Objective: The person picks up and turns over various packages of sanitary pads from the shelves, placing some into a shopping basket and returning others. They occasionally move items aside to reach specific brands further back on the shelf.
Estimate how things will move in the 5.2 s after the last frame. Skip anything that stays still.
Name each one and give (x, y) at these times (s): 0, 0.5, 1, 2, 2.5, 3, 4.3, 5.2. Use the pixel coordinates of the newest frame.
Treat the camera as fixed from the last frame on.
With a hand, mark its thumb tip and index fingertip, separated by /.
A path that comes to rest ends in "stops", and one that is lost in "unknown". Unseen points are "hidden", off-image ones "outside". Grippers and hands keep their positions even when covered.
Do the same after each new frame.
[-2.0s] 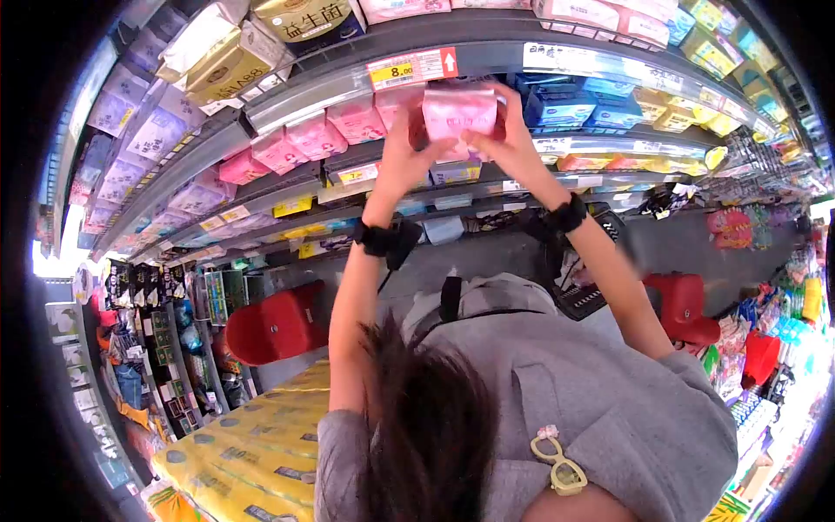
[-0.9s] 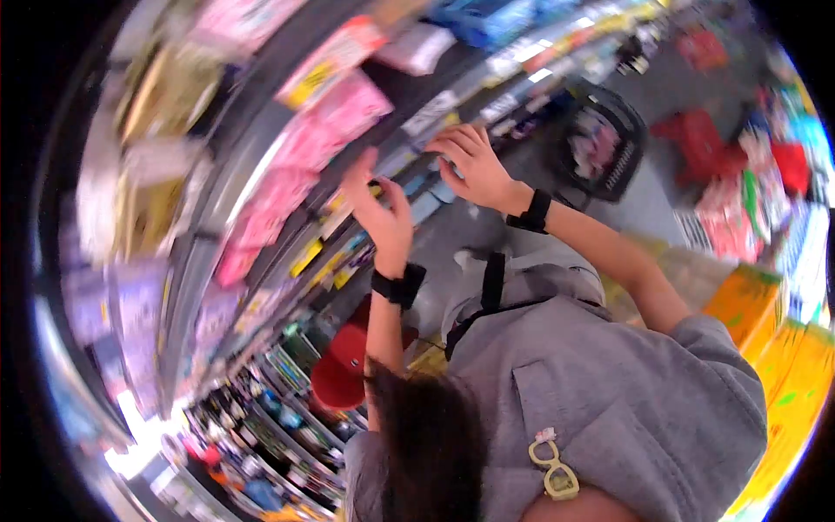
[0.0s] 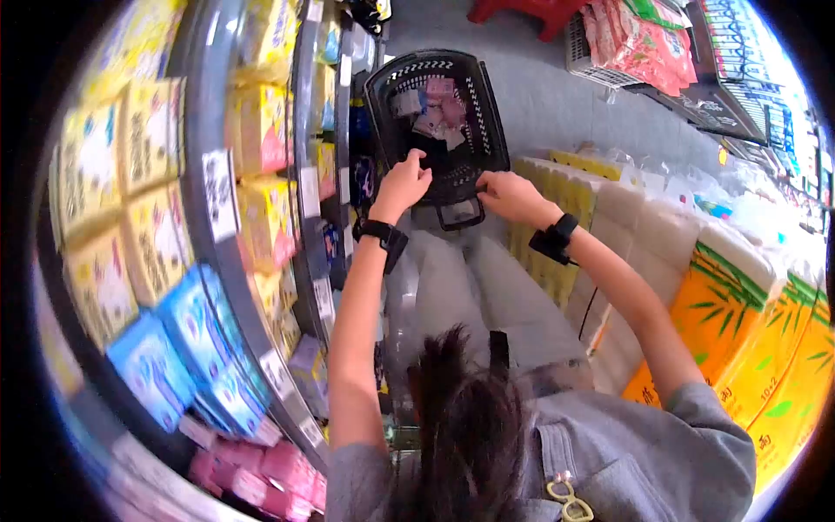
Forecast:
pink pad pack with purple corner: (441, 89) (441, 89) (440, 91) (451, 124) (471, 280) (465, 449) (341, 492) (287, 476)
left hand: (429, 171)/(422, 158) (414, 98)/(410, 96) (436, 93)/(429, 90) (409, 40)/(344, 23) (602, 401)/(316, 398) (583, 510)/outside outside/(356, 505) (323, 479)/(317, 486)
right hand: (483, 196)/(483, 187) (453, 104)/(457, 102) (443, 100)/(446, 98) (541, 152)/(496, 36) (593, 307)/(498, 121) (472, 398)/(388, 444) (354, 511)/(335, 495) (311, 478)/(298, 478)

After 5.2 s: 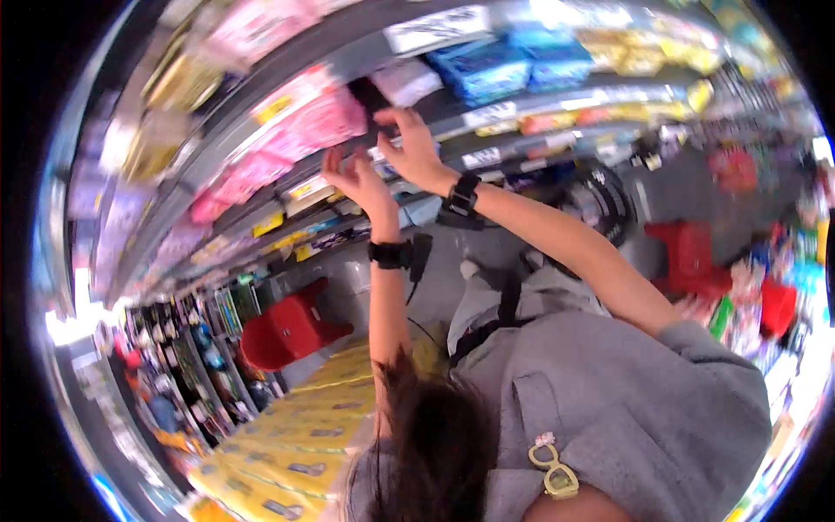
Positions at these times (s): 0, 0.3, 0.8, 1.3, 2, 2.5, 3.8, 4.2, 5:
pink pad pack with blue corner: hidden (579, 233) (579, 233) (579, 233) (588, 230) (619, 224) (640, 237) (623, 254) (629, 271)
left hand: (365, 154)/(338, 149) (520, 242)/(521, 242) (590, 209)/(587, 210) (584, 223)/(583, 220) (591, 230)/(591, 226) (613, 219)/(613, 207) (642, 239)/(638, 222) (616, 251)/(618, 239) (595, 284)/(625, 247)
right hand: (384, 136)/(384, 120) (548, 206)/(547, 204) (604, 288)/(598, 291) (587, 236)/(587, 236) (593, 240)/(586, 232) (630, 227)/(635, 225) (649, 245)/(648, 245) (638, 266)/(629, 252) (625, 271)/(616, 253)

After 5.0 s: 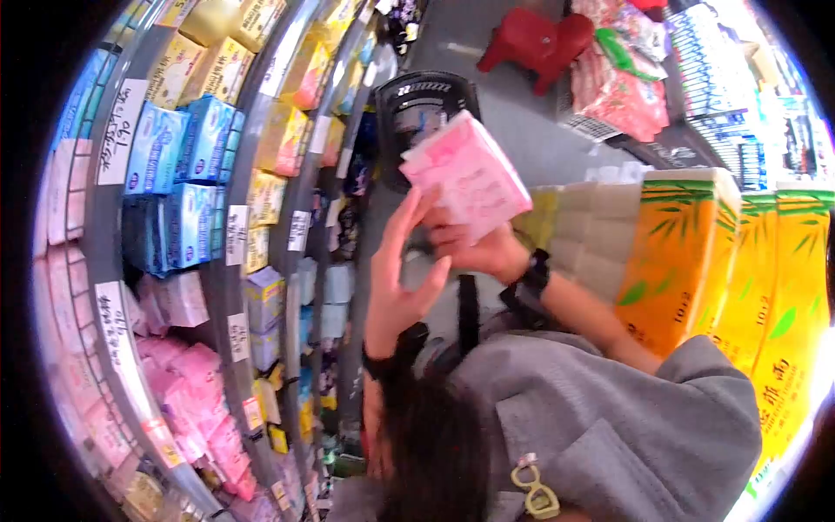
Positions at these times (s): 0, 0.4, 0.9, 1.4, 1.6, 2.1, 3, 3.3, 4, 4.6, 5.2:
pink pad pack with blue corner: (466, 179) (443, 199) (372, 234) (328, 258) (297, 312) (272, 475) (221, 439) stops
left hand: (442, 258)/(415, 189) (434, 308)/(387, 236) (377, 284)/(352, 240) (348, 295)/(331, 257) (294, 346)/(263, 322) (283, 488)/(273, 478) (261, 449)/(255, 468) (393, 295)/(388, 283) (409, 134)/(405, 138) (422, 135)/(416, 132) (427, 136)/(415, 143)
right hand: (467, 179)/(430, 188) (464, 191)/(412, 201) (393, 255)/(401, 182) (352, 303)/(340, 227) (329, 344)/(293, 282) (285, 480)/(258, 465) (360, 306)/(359, 302) (477, 197)/(481, 198) (447, 138)/(448, 144) (426, 133)/(423, 136) (433, 128)/(443, 138)

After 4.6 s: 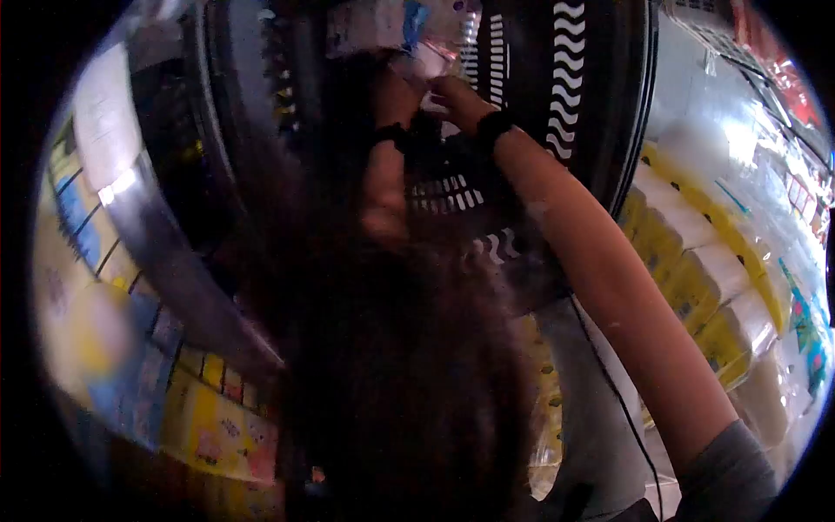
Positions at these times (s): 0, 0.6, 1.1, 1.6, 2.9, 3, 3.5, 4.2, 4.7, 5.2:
pale pink cotton pad pack: (425, 65) (510, 265) hidden hidden outside hidden hidden hidden hidden hidden
left hand: (418, 77)/(397, 70) (485, 233)/(434, 230) unknown
right hand: (431, 78)/(423, 83) (520, 232)/(542, 201) unknown

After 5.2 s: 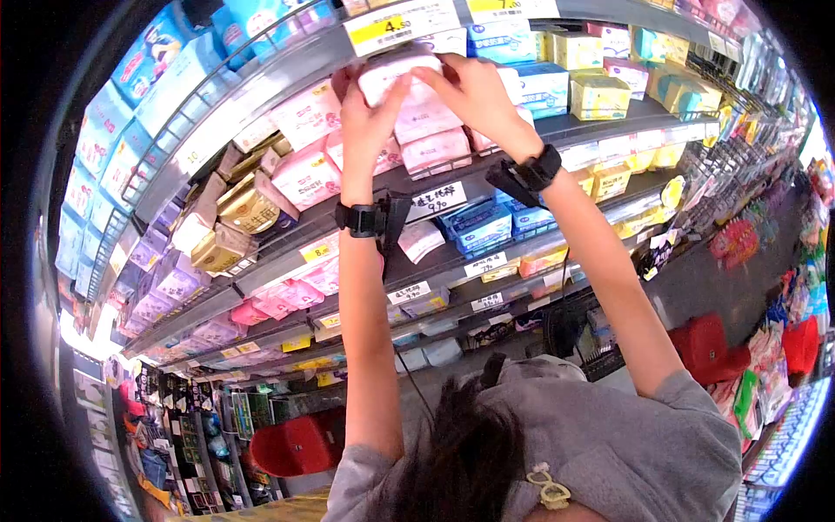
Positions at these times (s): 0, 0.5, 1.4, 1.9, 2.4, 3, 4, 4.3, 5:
pale pink cotton pad pack: hidden hidden (603, 315) (603, 315) (600, 317) (639, 312) (682, 298) (688, 303) (658, 329)
left hand: (406, 77)/(380, 61) (386, 170)/(361, 157) (603, 302)/(599, 305) (608, 307)/(606, 310) (602, 313)/(602, 318) (639, 308)/(636, 305) (684, 270)/(685, 266) (692, 275)/(692, 263) (650, 325)/(659, 307)
right hand: (417, 76)/(444, 80) (540, 219)/(536, 207) (605, 392)/(605, 393) (616, 321)/(618, 323) (602, 315)/(610, 320) (644, 315)/(646, 316) (697, 305)/(694, 305) (708, 307)/(700, 305) (686, 330)/(667, 315)

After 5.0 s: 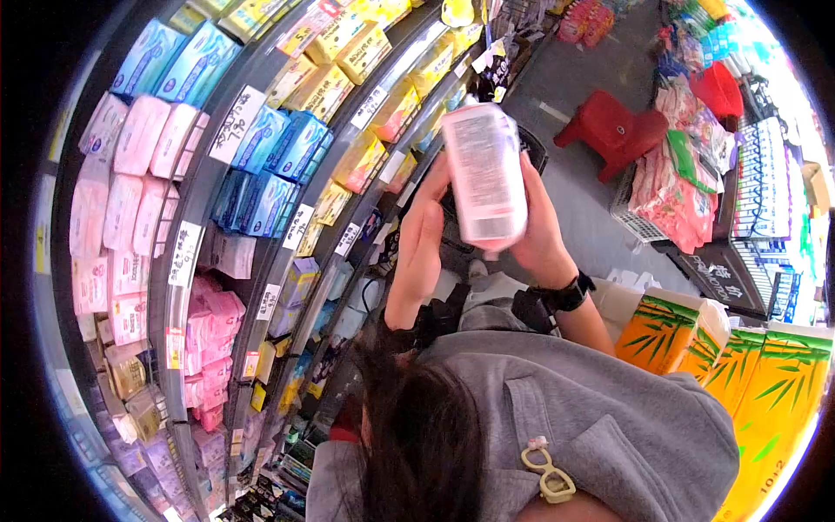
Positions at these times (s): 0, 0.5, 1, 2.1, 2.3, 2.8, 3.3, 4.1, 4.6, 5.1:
pale pink cotton pad pack: (485, 176) (415, 205) (333, 220) (124, 100) (124, 112) (143, 141) hidden hidden hidden hidden
pale pink cotton pad pack: (503, 167) (503, 167) (503, 167) (503, 167) (503, 167) (503, 167) (503, 167) (504, 159) (503, 165) (525, 125)
left hand: (439, 201)/(452, 161) (392, 263)/(377, 209) (295, 257)/(294, 218) (108, 161)/(89, 160) (132, 183)/(100, 178) (381, 201)/(375, 183) (506, 166)/(505, 162) (502, 160)/(503, 163) (502, 164)/(501, 168) (516, 122)/(512, 119)
right hand: (526, 157)/(485, 154) (405, 221)/(377, 237) (341, 212)/(340, 193) (98, 144)/(107, 96) (96, 147)/(109, 95) (452, 160)/(458, 149) (535, 218)/(539, 223) (504, 162)/(508, 158) (503, 162)/(513, 159) (531, 130)/(541, 127)

